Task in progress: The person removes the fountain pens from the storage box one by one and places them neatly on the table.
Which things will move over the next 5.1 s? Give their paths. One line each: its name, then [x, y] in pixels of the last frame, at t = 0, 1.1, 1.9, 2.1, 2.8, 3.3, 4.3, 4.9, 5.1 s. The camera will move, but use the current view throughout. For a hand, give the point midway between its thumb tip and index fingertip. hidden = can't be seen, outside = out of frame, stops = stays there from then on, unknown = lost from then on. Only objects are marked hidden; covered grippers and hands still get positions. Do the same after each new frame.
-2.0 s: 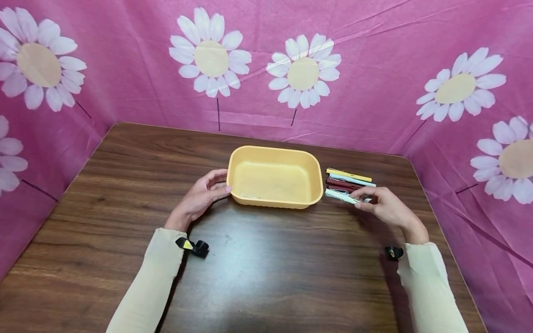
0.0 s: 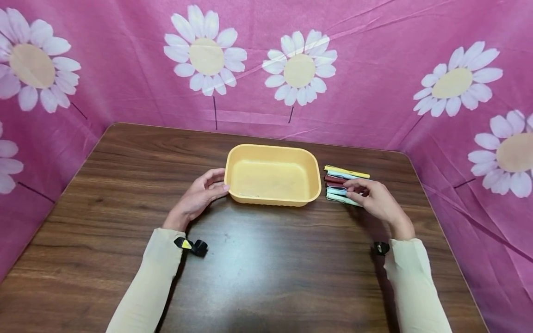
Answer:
grey-blue fountain pen: hidden hidden hidden hidden [261, 195] [263, 193] [266, 188] [273, 179] [275, 178]
right hand: [353, 192] [308, 175] [278, 181] [274, 183] [273, 191] [273, 196] [275, 188] [282, 181] [284, 179]

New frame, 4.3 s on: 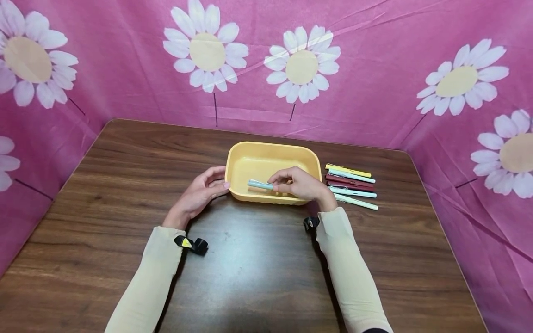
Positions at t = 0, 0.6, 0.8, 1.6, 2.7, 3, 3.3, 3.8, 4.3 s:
grey-blue fountain pen: [267, 187] [274, 178] [276, 177] [289, 176] [315, 174] [322, 174] [329, 173] [335, 170] [343, 167]
right hand: [276, 187] [283, 180] [285, 178] [299, 177] [325, 175] [333, 175] [338, 173] [345, 171] [354, 167]

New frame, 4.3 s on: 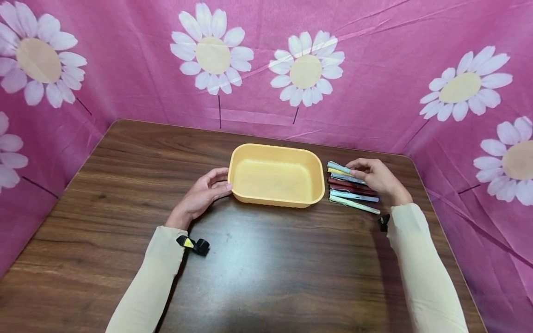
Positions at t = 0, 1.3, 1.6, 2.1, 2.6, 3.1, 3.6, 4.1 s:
left hand: [234, 180] [235, 180] [234, 180] [234, 180] [234, 180] [234, 179] [229, 175] [220, 167]
right hand: [356, 171] [356, 168] [356, 168] [357, 167] [358, 168] [366, 164] [369, 163] [365, 156]

